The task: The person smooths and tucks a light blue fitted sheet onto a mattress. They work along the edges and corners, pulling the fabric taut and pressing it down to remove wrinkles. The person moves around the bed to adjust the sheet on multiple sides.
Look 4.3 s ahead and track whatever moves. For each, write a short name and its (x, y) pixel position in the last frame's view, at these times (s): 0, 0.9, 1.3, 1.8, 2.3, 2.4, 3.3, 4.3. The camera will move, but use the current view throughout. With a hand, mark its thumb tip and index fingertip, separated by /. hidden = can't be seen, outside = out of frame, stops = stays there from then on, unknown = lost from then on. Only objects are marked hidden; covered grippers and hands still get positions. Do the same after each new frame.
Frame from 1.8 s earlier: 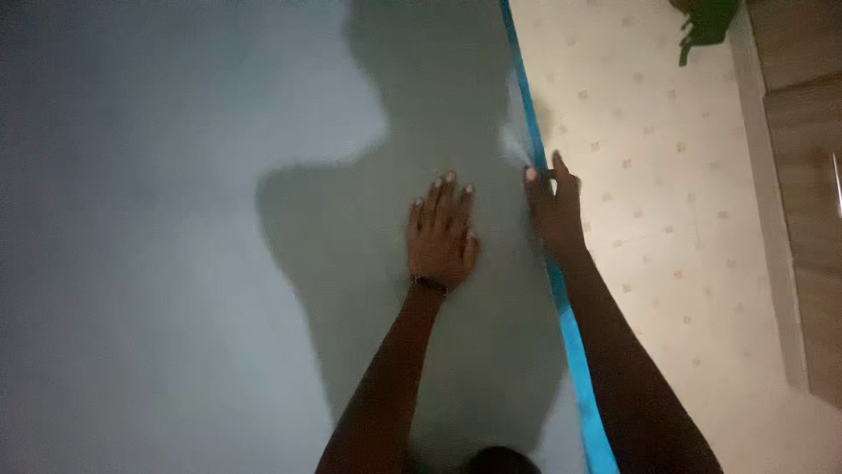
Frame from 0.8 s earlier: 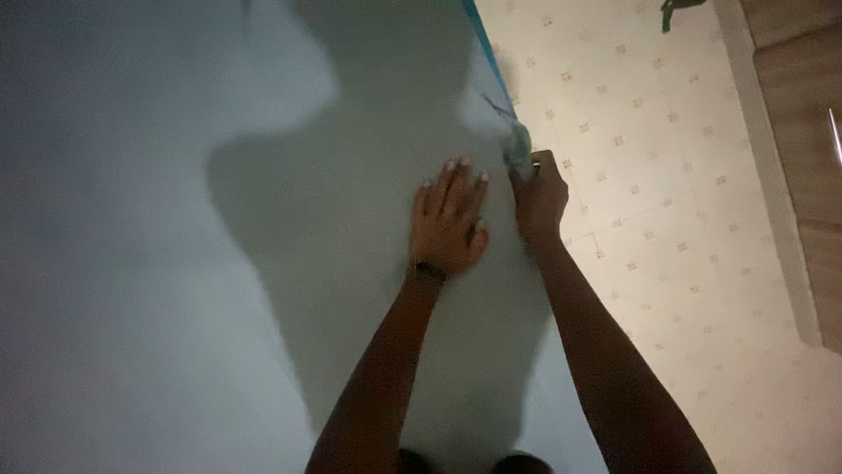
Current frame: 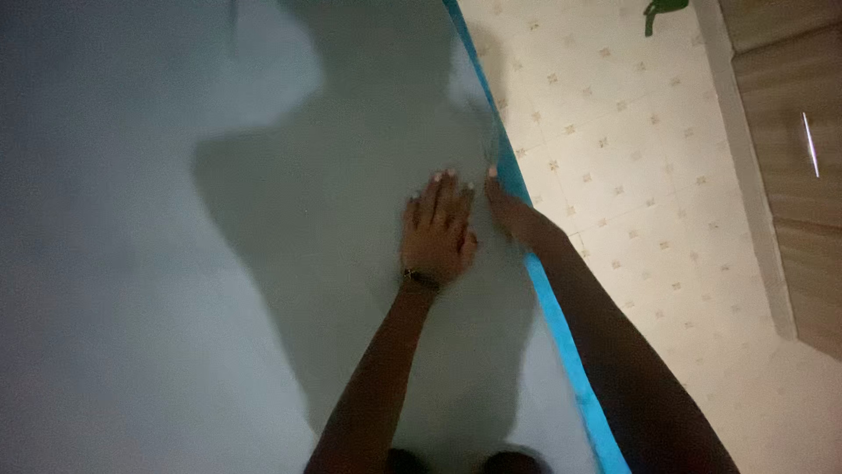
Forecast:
light blue fitted sheet: (270, 237) (260, 231) (253, 231) (276, 272) (280, 275) (281, 278) (283, 313) (219, 226)
left hand: (470, 231)/(466, 186) (468, 229)/(467, 184) (469, 229)/(465, 183) (468, 229)/(466, 185) (470, 249)/(464, 208) (467, 250)/(461, 209) (471, 261)/(462, 227) (390, 151)/(365, 105)
right hand: (490, 174)/(487, 197) (488, 149)/(490, 166) (477, 148)/(484, 148) (512, 237)/(513, 228) (502, 202)/(499, 222) (504, 203)/(501, 221) (523, 244)/(517, 263) (448, 160)/(475, 120)

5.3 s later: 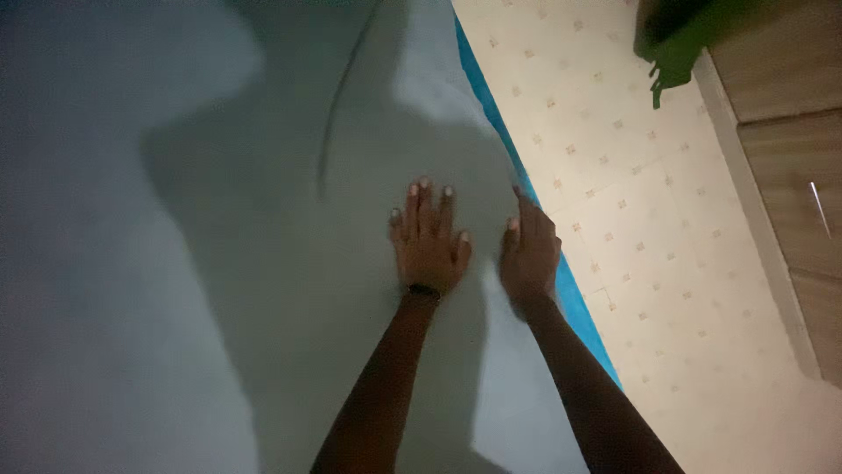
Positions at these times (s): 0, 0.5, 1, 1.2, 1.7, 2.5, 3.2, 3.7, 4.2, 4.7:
light blue fitted sheet: (279, 248) (268, 238) (272, 260) (274, 275) (257, 255) (267, 229) (275, 237) (278, 229) (280, 243) (300, 261)
left hand: (465, 233)/(444, 188) (463, 242)/(442, 196) (465, 237)/(444, 192) (465, 235)/(444, 192) (464, 238)/(443, 193) (484, 219)/(483, 172) (480, 216)/(483, 169) (484, 221)/(479, 172) stops
right hand: (512, 219)/(519, 190) (508, 219)/(514, 194) (513, 219)/(523, 188) (512, 221)/(519, 194) (503, 178)/(517, 189) (503, 155)/(514, 164) (518, 196)/(512, 215) (498, 152)/(487, 178) (483, 162)/(484, 178) (512, 244)/(527, 230)

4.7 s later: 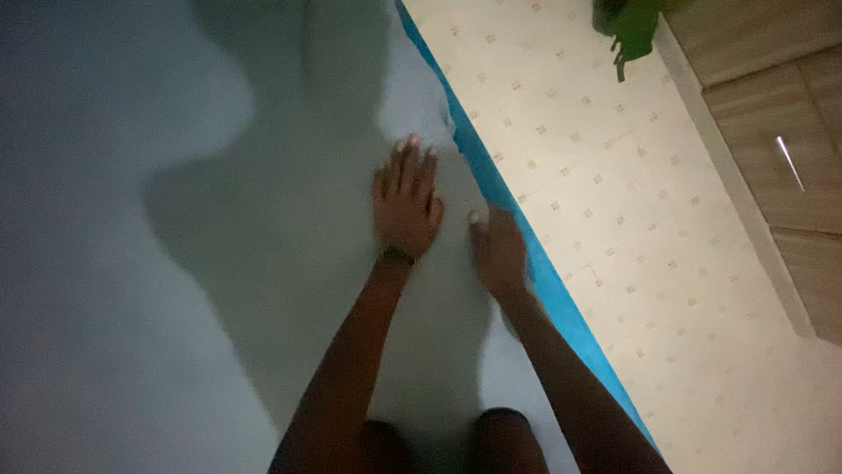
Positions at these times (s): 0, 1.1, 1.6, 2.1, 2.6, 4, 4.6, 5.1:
light blue fitted sheet: (259, 248) (251, 269) (240, 264) (237, 256) (224, 234) (210, 196) (185, 194) (196, 167)
left hand: (439, 192)/(431, 148) (439, 222)/(431, 181) (440, 224)/(430, 184) (404, 191)/(386, 151) (407, 193)/(390, 153) (391, 136)/(374, 94) (389, 117)/(380, 90) (379, 119)/(367, 64)
right hand: (473, 216)/(488, 202) (493, 225)/(492, 223) (485, 207)/(484, 227) (477, 179)/(479, 194) (455, 134)/(461, 156) (415, 81)/(434, 114) (422, 81)/(428, 88) (426, 91)/(431, 116)

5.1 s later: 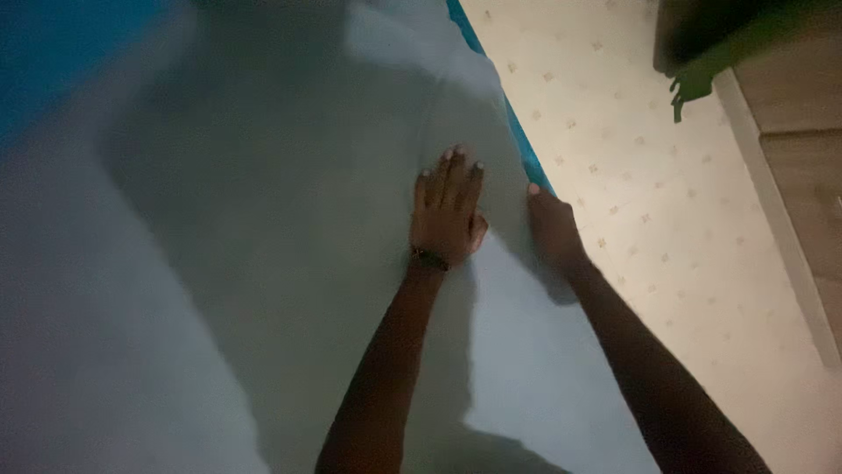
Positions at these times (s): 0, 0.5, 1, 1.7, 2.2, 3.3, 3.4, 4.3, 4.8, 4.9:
light blue fitted sheet: (300, 261) (305, 255) (314, 247) (317, 234) (305, 257) (295, 254) (288, 253) (272, 217) (283, 196) (280, 183)
left hand: (481, 212)/(477, 164) (480, 215)/(479, 167) (481, 211)/(480, 167) (474, 214)/(474, 169) (477, 214)/(477, 167) (473, 205)/(471, 167) (455, 189)/(455, 158) (385, 59)/(358, 20) (374, 18)/(366, 0) (369, 2)/outside
right hand: (531, 188)/(524, 200) (509, 163)/(523, 153) (528, 150)/(530, 171) (504, 151)/(506, 175) (513, 160)/(507, 181) (516, 161)/(527, 152) (521, 159)/(522, 150) (470, 72)/(496, 58) (483, 75)/(506, 56) (479, 74)/(501, 65)

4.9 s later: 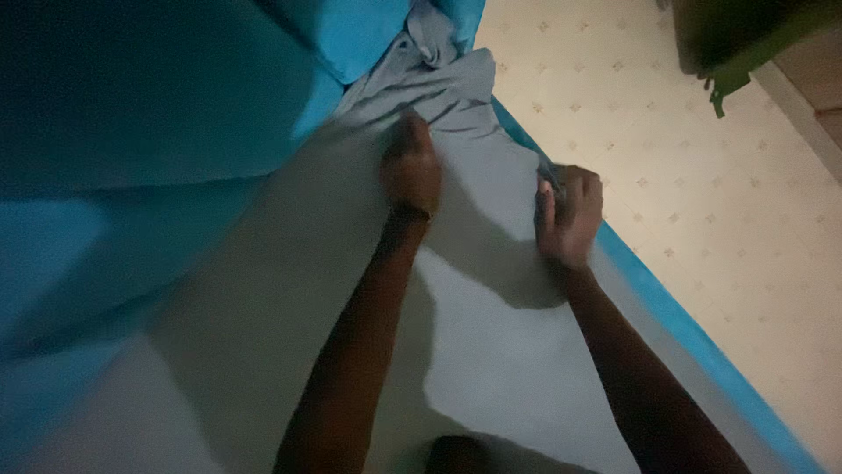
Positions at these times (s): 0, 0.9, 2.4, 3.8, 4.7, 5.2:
light blue fitted sheet: (385, 309) (400, 292) (416, 330) (373, 319) (348, 304) (354, 294)
left hand: (425, 134)/(411, 114) (505, 204)/(502, 160) (524, 257)/(518, 216) (445, 198)/(401, 153) (387, 114)/(365, 87) (399, 148)/(372, 109)
right hand: (544, 183)/(561, 168) (531, 162)/(533, 176) (558, 202)/(553, 214) (473, 183)/(446, 155) (409, 87)/(422, 90) (392, 116)/(382, 84)

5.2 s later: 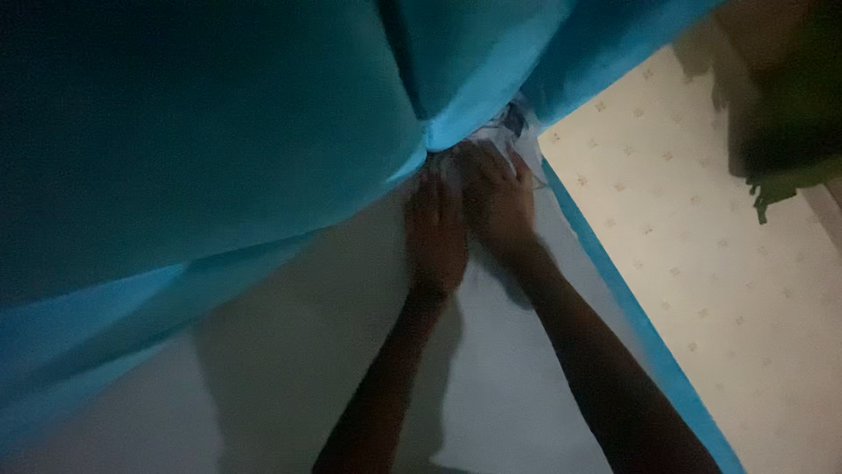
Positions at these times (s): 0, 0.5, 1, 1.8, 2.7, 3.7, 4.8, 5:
light blue fitted sheet: (395, 355) (399, 353) (401, 362) (412, 341) (410, 336) (415, 341) (405, 334) (409, 331)
left hand: (465, 216)/(447, 177) (473, 207)/(440, 158) (475, 190)/(441, 139) (495, 203)/(473, 159) (494, 211)/(479, 165) (496, 215)/(481, 169) (497, 214)/(481, 174) (489, 211)/(471, 171)
right hand: (465, 187)/(462, 156) (460, 150)/(479, 158) (500, 182)/(499, 148) (500, 153)/(496, 138) (490, 138)/(491, 127) (520, 168)/(520, 164) (497, 137)/(501, 153) (488, 144)/(494, 153)

